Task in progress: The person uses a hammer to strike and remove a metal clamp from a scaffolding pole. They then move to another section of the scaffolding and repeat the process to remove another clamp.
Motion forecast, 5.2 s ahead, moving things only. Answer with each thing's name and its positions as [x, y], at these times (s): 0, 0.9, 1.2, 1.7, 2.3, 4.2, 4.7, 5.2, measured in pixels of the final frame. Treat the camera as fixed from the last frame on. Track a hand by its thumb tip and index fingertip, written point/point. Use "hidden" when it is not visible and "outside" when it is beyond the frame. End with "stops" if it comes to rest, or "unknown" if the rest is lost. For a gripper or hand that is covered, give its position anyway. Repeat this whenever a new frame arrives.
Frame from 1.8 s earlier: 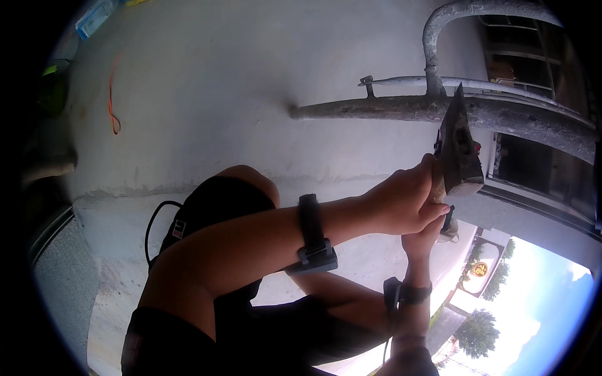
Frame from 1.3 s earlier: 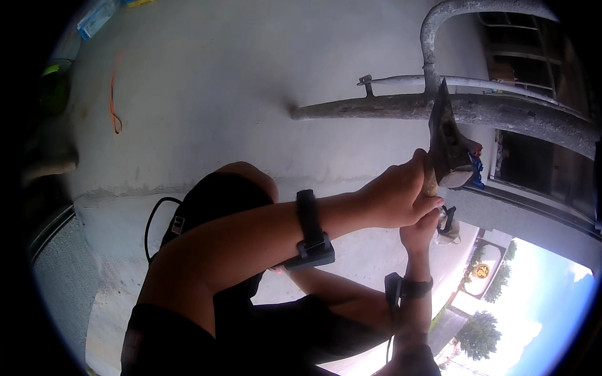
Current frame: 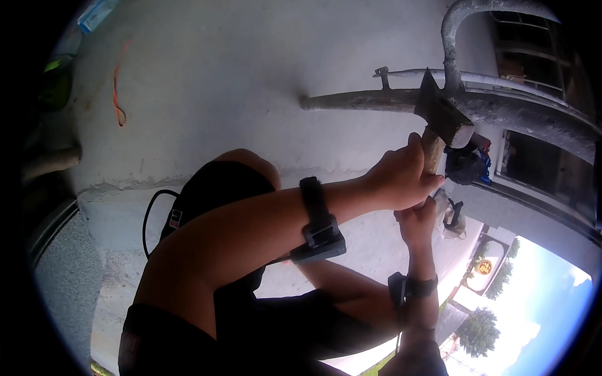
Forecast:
hatchet with wooden handle: [435, 137] [443, 148] [426, 149] [387, 147] [351, 190] [367, 136] [387, 148] [386, 127]
left hand: [439, 181]/[413, 154] [445, 186]/[423, 161] [436, 180]/[416, 154] [403, 175]/[387, 152] [553, 102]/[538, 55] unknown
right hand: [400, 192]/[399, 203] [410, 198]/[413, 201] [405, 189]/[406, 184] [374, 177]/[378, 144] [357, 188]/[361, 177] [364, 134]/[361, 127] [384, 146]/[382, 150] [381, 130]/[377, 132]

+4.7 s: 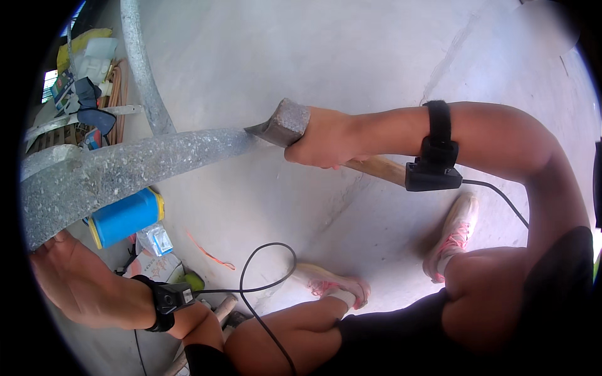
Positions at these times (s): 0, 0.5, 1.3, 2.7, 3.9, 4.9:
hatchet with wooden handle: [309, 139] [277, 128] [368, 149] [319, 111] [319, 177] [227, 224]
right hand: [295, 154]/[306, 154] [266, 152]/[275, 152] [353, 164]/[362, 159] [309, 131]/[314, 134] [303, 211]/[317, 202] [205, 252]/[184, 245]

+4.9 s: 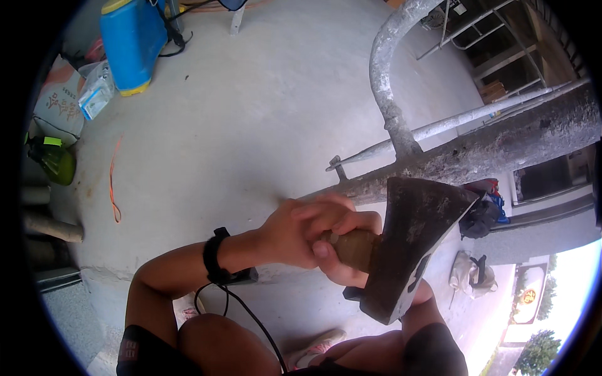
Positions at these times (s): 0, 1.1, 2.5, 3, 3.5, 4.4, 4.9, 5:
hatchet with wooden handle: [378, 254] [329, 203] [342, 112] [347, 108] [346, 118] [341, 121] [339, 123] [356, 117]
left hand: [332, 244]/[349, 222] [304, 263]/[322, 220] [286, 218]/[297, 196] [290, 211]/[301, 197] [297, 216]/[302, 208] [301, 215]/[307, 195] [300, 220]/[303, 207] [303, 216]/[310, 195]
right hand: [314, 246]/[332, 229] [289, 240]/[301, 199] [273, 202]/[303, 162] [280, 196]/[307, 147] [283, 199]/[309, 151] [287, 200]/[307, 152] [284, 205]/[305, 169] [295, 199]/[317, 167]

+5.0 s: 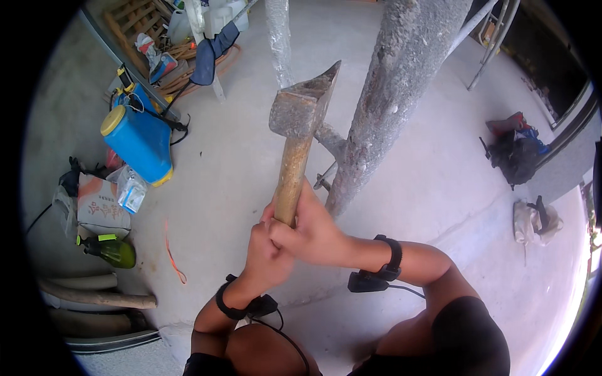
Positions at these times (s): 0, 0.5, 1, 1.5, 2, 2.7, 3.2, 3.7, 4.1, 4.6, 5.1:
hatchet with wooden handle: [298, 143] [294, 144] [289, 150] [296, 130] [300, 122] [280, 138] [283, 139] [266, 130] [263, 137] [262, 138] [275, 158]
left hand: [293, 233]/[295, 215] [293, 234]/[292, 226] [296, 237]/[294, 229] [295, 229]/[296, 213] [297, 230]/[297, 204] [282, 237]/[287, 224] [276, 239]/[279, 226] [281, 237]/[281, 223] [280, 241]/[278, 218] [287, 237]/[282, 208] [290, 239]/[293, 217]
right hand: [268, 224]/[282, 194] [269, 227]/[274, 191] [272, 230]/[276, 194] [272, 220]/[277, 186] [270, 215]/[275, 187] [258, 217]/[269, 194] [256, 210]/[268, 189] [257, 215]/[273, 188] [247, 222]/[267, 201] [254, 219]/[274, 195] [258, 225]/[276, 199]

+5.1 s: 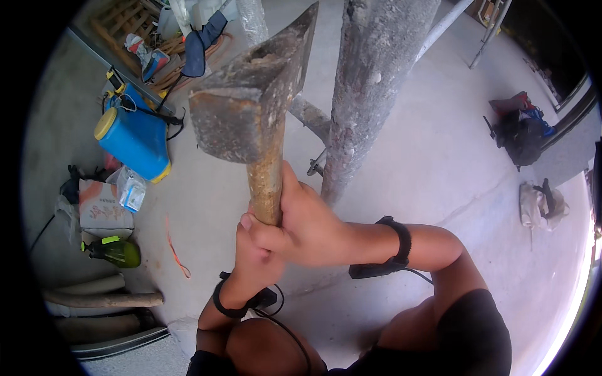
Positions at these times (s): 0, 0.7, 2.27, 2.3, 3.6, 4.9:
hatchet with wooden handle: [262, 146] [278, 139] [274, 134] [272, 134] [254, 133] [275, 147]
right hand: [247, 219]/[266, 189] [252, 220]/[275, 187] [253, 204]/[271, 183] [253, 206]/[271, 183] [245, 208]/[272, 189] [255, 211]/[274, 189]

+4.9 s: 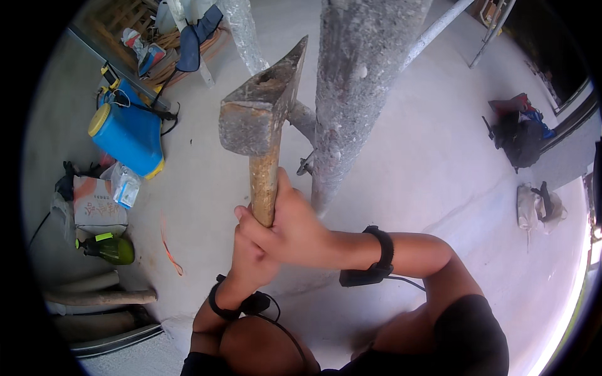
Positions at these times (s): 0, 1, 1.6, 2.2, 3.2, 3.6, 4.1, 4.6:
hatchet with wooden handle: [263, 150] [258, 204] [256, 194] [318, 212] [314, 209] [257, 204] [272, 200] [263, 179]
left hand: [279, 236]/[276, 210] [268, 338]/[271, 327] [269, 308]/[270, 305] [376, 306]/[377, 316] [343, 306]/[336, 299] [295, 298]/[292, 294] [299, 312]/[295, 308] [278, 300]/[279, 289]
right hand: [242, 217]/[262, 195] [202, 280]/[223, 264] [210, 246]/[256, 249] [294, 273]/[336, 253] [273, 259]/[315, 253] [226, 256]/[268, 247] [238, 257]/[277, 261] [223, 237]/[270, 242]

